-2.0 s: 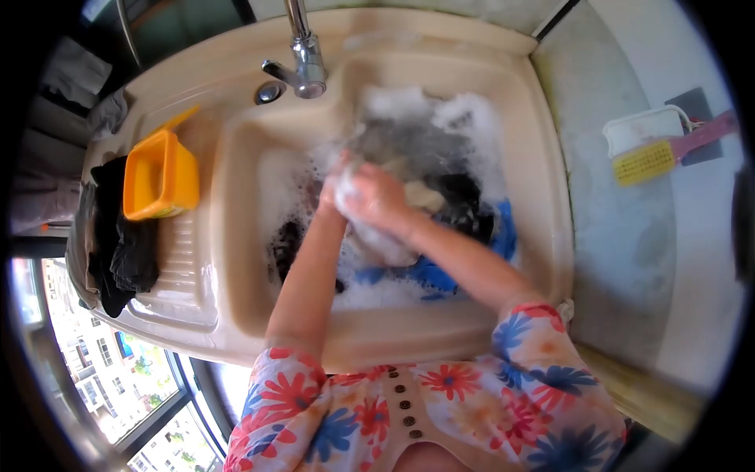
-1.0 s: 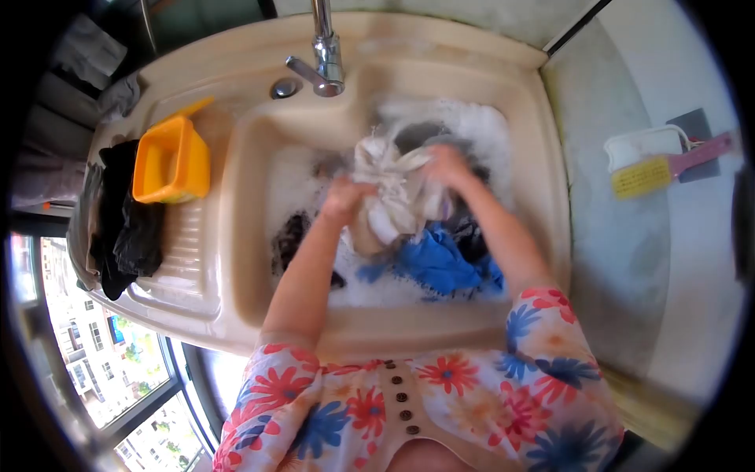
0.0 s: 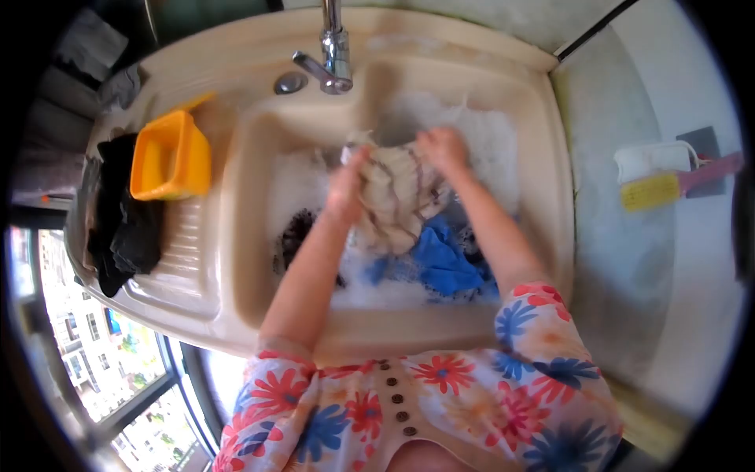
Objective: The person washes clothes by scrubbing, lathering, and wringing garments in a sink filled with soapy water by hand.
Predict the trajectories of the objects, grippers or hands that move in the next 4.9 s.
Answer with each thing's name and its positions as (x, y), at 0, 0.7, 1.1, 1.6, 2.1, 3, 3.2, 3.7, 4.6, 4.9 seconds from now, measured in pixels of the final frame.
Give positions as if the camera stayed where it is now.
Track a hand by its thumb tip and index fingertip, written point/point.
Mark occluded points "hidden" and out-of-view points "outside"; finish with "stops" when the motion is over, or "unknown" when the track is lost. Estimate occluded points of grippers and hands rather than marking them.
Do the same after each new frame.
cream striped garment: (396, 195) (396, 208) (404, 195) (389, 201) (415, 179) (393, 174) (398, 169) (388, 181) (391, 205) (387, 170)
left hand: (356, 152)/(365, 158) (348, 169)/(367, 171) (377, 161)/(380, 160) (350, 203)/(331, 185) (403, 177)/(395, 165) (343, 156)/(335, 141) (352, 208)/(357, 175) (367, 168)/(364, 156) (373, 167)/(378, 170) (370, 180)/(365, 173)
right hand: (421, 135)/(429, 144) (343, 216)/(351, 208) (431, 124)/(439, 130) (454, 181)/(458, 177) (457, 161)/(461, 152) (452, 139)/(465, 126) (430, 195)/(434, 167) (418, 165)/(420, 154) (394, 155)/(398, 160) (415, 152)/(427, 145)

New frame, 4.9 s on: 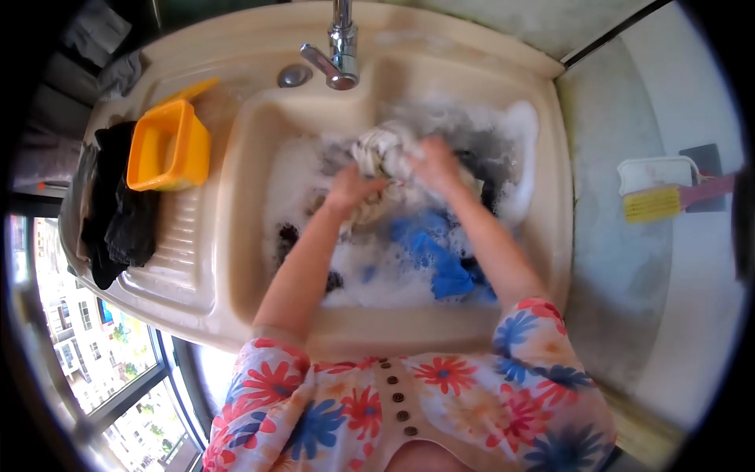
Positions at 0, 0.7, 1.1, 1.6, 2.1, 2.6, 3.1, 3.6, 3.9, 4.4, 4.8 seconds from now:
cream striped garment: (389, 169) (387, 218) (389, 181) (376, 201) (402, 153) (398, 194) (400, 196) (408, 212) (403, 211) (400, 188) (397, 215)
left hand: (372, 178)/(367, 170) (363, 171)/(377, 167) (354, 154)/(359, 153) (353, 153)/(362, 157) (370, 103)/(359, 118) (375, 236)/(376, 228) (352, 163)/(351, 157) (383, 175)/(393, 174) (373, 167)/(383, 167) (355, 162)/(357, 157) (362, 173)/(374, 171)
right hand: (418, 151)/(430, 146) (363, 160)/(371, 167) (429, 130)/(438, 132) (373, 173)/(380, 169) (477, 70)/(486, 90) (445, 208)/(449, 207) (434, 135)/(430, 134) (387, 158)/(394, 164) (388, 146)/(399, 153) (433, 148)/(441, 142) (362, 168)/(372, 172)

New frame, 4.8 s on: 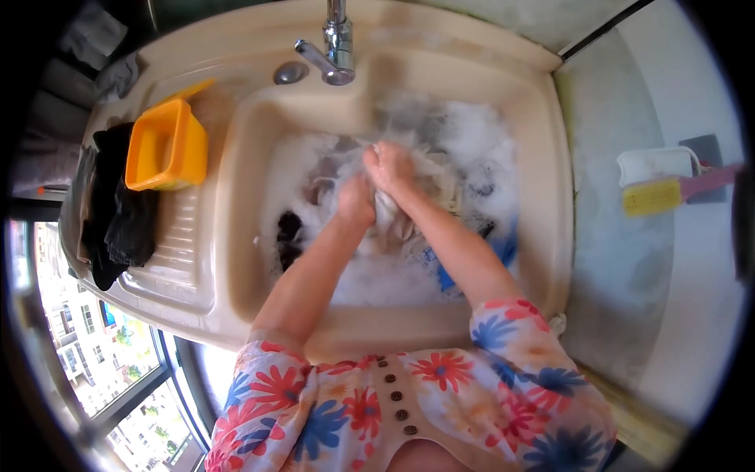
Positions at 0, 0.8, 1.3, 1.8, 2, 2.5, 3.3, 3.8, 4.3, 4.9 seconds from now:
cream striped garment: (395, 210) (391, 189) (395, 215) (392, 184) (391, 192) (393, 185) (408, 187) (400, 193) (402, 196) (393, 192)
left hand: (360, 168)/(372, 166) (350, 164)/(345, 153) (358, 170)/(371, 169) (343, 156)/(342, 151) (348, 163)/(351, 157) (377, 151)/(377, 137) (354, 158)/(374, 160) (360, 185)/(352, 173) (366, 187)/(362, 172) (349, 160)/(350, 153)
right hand: (359, 164)/(369, 168) (429, 146)/(434, 135) (364, 157)/(369, 161) (439, 123)/(445, 124) (422, 142)/(426, 138) (411, 136)/(417, 141) (347, 188)/(352, 183) (398, 148)/(406, 148) (419, 152)/(423, 149) (423, 137)/(424, 134)

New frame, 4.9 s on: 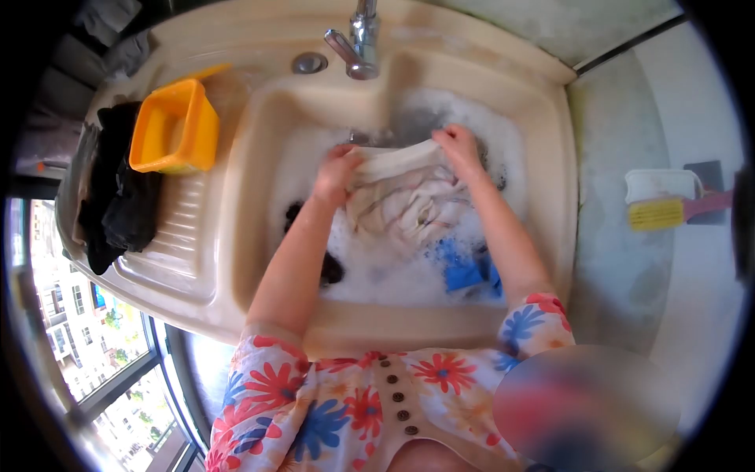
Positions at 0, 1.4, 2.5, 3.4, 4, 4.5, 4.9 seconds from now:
cream striped garment: (403, 191) (403, 196) (485, 116) (446, 181) (400, 153) (388, 181) (386, 176)
left hand: (362, 156)/(363, 149) (365, 176)/(359, 179) outside (466, 149)/(470, 127) (329, 100)/(350, 97) (347, 146)/(372, 150) (358, 134)/(377, 132)
right hand: (436, 139)/(438, 136) (429, 154)/(431, 152) (656, 62)/(647, 43) (488, 123)/(471, 96) (475, 133)/(468, 125) (392, 162)/(392, 156) (405, 128)/(413, 129)

